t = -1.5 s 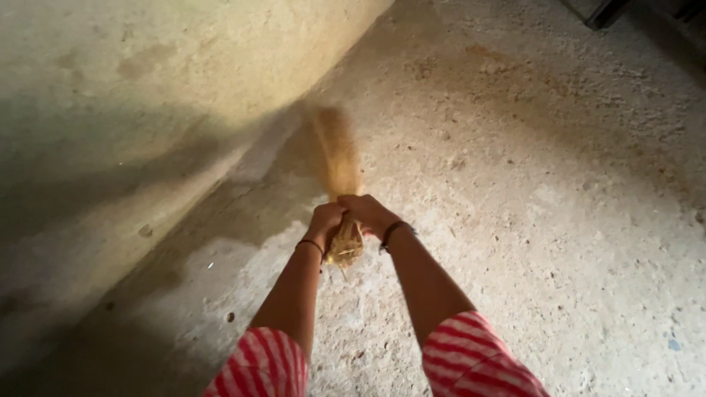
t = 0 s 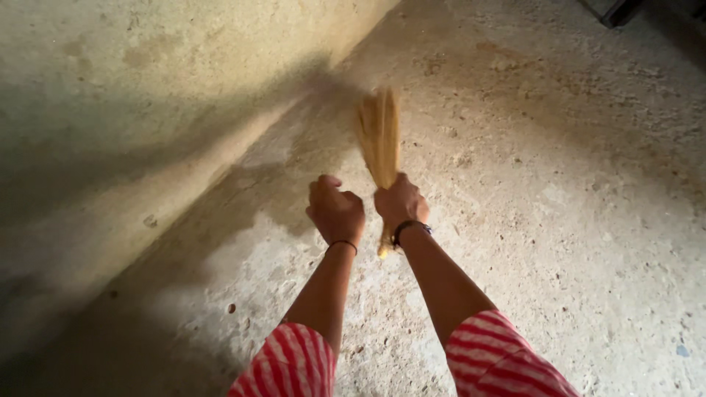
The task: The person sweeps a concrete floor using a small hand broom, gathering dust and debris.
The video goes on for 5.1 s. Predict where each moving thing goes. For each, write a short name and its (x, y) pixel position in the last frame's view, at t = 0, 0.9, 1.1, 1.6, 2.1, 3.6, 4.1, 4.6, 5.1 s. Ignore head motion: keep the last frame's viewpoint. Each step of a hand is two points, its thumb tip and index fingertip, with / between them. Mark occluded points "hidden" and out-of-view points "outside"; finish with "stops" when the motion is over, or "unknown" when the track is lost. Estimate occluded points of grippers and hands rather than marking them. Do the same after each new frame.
straw hand broom: (384, 165) (328, 146) (375, 173) (315, 146) (336, 165) (406, 166) (400, 172) (385, 143) (414, 149)
left hand: (345, 196)/(340, 184) (332, 203)/(320, 170) (331, 217)/(330, 193) (328, 187)/(314, 175) (319, 212)/(313, 193) (404, 211)/(406, 210) (420, 211)/(420, 216) (403, 211)/(393, 219) (419, 210)/(409, 199)
right hand: (382, 195)/(390, 186) (364, 184)/(365, 194) (361, 191)/(362, 203) (354, 199)/(354, 211) (350, 199)/(352, 210) (412, 193)/(409, 200) (383, 239)/(381, 228) (390, 233)/(400, 218) (392, 249)/(394, 232)

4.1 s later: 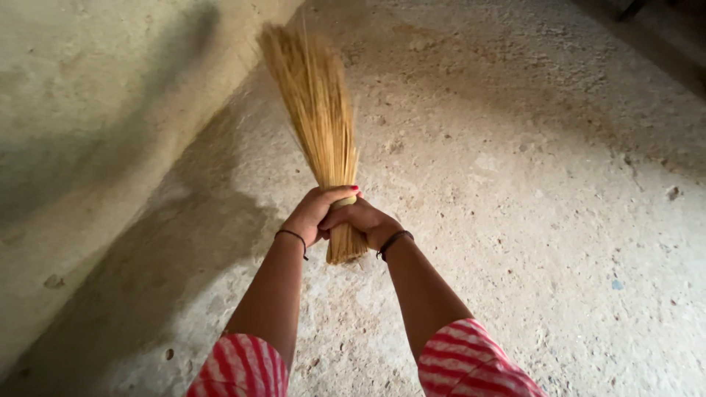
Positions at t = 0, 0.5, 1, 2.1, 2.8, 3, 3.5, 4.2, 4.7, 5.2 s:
straw hand broom: (330, 154) (318, 130) (344, 132) (306, 153) (292, 158) (388, 200) (302, 153) (338, 148) (470, 112) (567, 186)
left hand: (353, 189)/(357, 195) (346, 195)/(339, 205) (355, 190)/(347, 181) (320, 185)/(305, 189) (340, 173)/(333, 181) (397, 232)/(386, 235) (348, 168)/(336, 179) (370, 160)/(345, 162) (432, 153)/(423, 137) (514, 191)/(508, 178)
right hand: (323, 222)/(321, 213) (337, 219)/(346, 202) (338, 233)/(339, 216) (346, 211)/(342, 204) (363, 157)/(359, 153) (385, 170)/(382, 167) (436, 171)/(433, 148) (432, 161)/(439, 145) (490, 151)/(505, 139) (538, 150)/(549, 149)

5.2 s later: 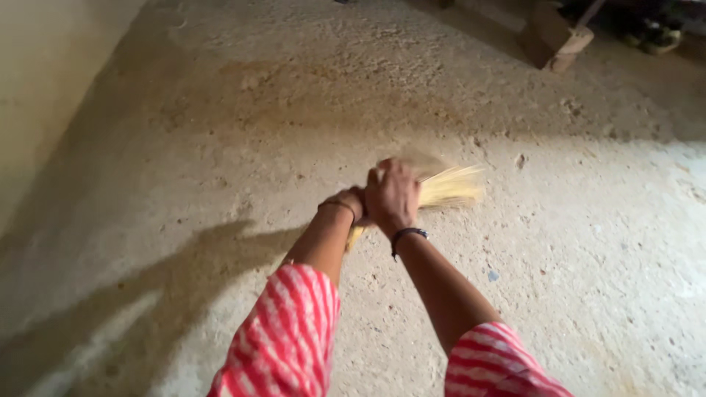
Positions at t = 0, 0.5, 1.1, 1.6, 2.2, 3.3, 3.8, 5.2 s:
straw hand broom: (422, 192) (376, 131) (313, 176) (214, 179) (144, 184) (191, 136) (261, 113) (272, 115)
left hand: (375, 213)/(370, 198) (355, 145)/(343, 119) (220, 157)/(207, 142) (283, 153)/(282, 141) (181, 144)/(179, 141) (120, 139)/(126, 139) (106, 139)/(112, 144) (143, 138)/(146, 138)
right hand: (370, 173)/(383, 167) (360, 148)/(354, 157) (301, 192)/(297, 199) (250, 214)/(252, 221) (199, 220)/(202, 220) (166, 172)/(189, 168) (241, 115)/(236, 122) (238, 130)/(246, 138)

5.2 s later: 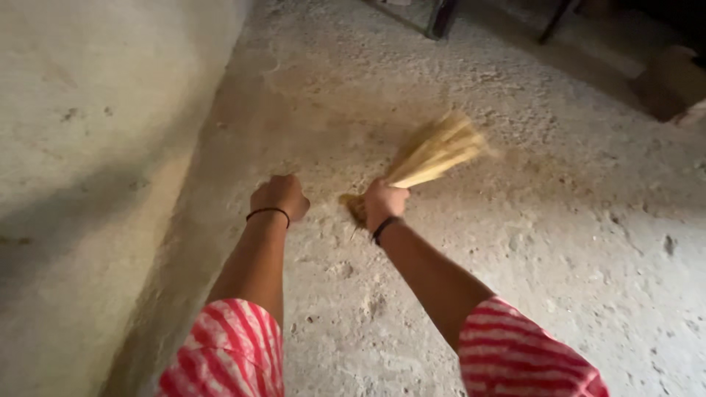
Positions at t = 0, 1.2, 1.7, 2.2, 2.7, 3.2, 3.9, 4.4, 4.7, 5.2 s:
straw hand broom: (415, 168) (321, 195) (407, 151) (526, 236) (404, 171) (511, 174) (373, 167) (261, 142) (396, 192) (406, 153)
left hand: (295, 202)/(293, 198) (341, 224)/(336, 230) (378, 181)/(366, 177) (464, 251)/(463, 243) (402, 202)/(392, 200) (487, 176)/(488, 161) (372, 198)/(369, 185) (290, 160)/(275, 155) (378, 199)/(366, 193) (395, 161)/(383, 163)
right hand: (377, 184)/(380, 190) (405, 199)/(411, 196) (440, 165)/(438, 163) (479, 184)/(478, 184) (516, 197)/(524, 205) (539, 170)/(549, 169) (418, 154)/(428, 151) (421, 153)/(433, 144) (406, 147)/(420, 139) (410, 161)/(427, 159)

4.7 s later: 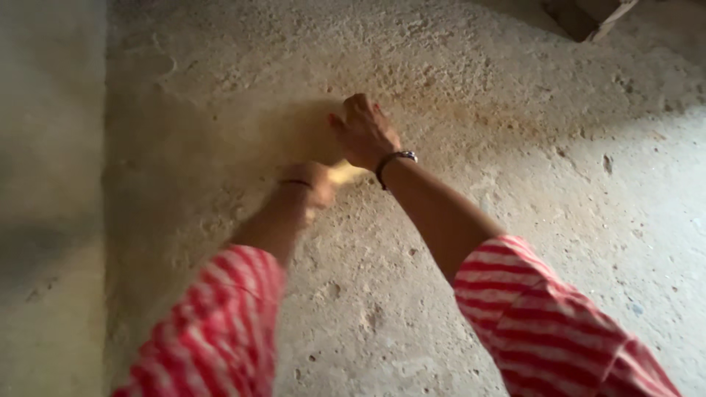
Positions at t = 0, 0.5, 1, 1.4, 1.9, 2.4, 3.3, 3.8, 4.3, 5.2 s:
straw hand broom: (334, 168) (334, 124) (184, 124) (395, 131) (298, 121) (407, 119) (342, 141) (420, 138) (522, 184) (494, 126)
left hand: (317, 178)/(304, 174) (324, 135)/(314, 139) (194, 155)/(172, 148) (334, 173)/(335, 168) (301, 136)/(291, 138) (382, 137)/(374, 141) (361, 167)/(349, 164) (399, 179)/(393, 161) (476, 194)/(463, 189) (419, 170)/(418, 163)
right hand: (330, 117)/(345, 107) (341, 132)/(359, 127) (313, 139)/(322, 131) (339, 136)/(340, 129) (415, 119)/(420, 111) (427, 120)/(424, 122) (428, 126)/(427, 125) (433, 130)/(433, 128) (432, 142)/(429, 141) (469, 125)/(467, 123)

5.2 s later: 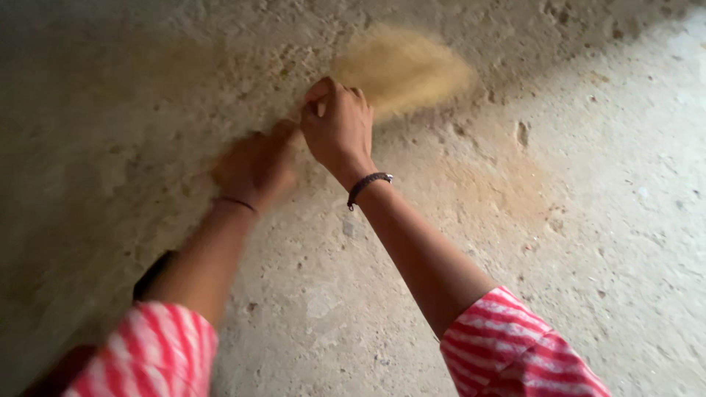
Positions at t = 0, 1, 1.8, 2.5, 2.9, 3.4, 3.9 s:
straw hand broom: (370, 94) (331, 110) (478, 143) (447, 104) (376, 130) (430, 88) (497, 89)
left hand: (279, 160)/(281, 148) (329, 143)/(320, 139) (422, 183)/(414, 179) (413, 133)/(418, 122) (366, 85)/(369, 82) (388, 75)/(389, 71) (387, 75)/(391, 73)
right hand: (314, 105)/(313, 100) (356, 117)/(360, 118) (421, 114)/(420, 114) (429, 127)/(418, 135) (358, 161)/(352, 166) (382, 131)/(388, 137) (469, 94)/(462, 105)

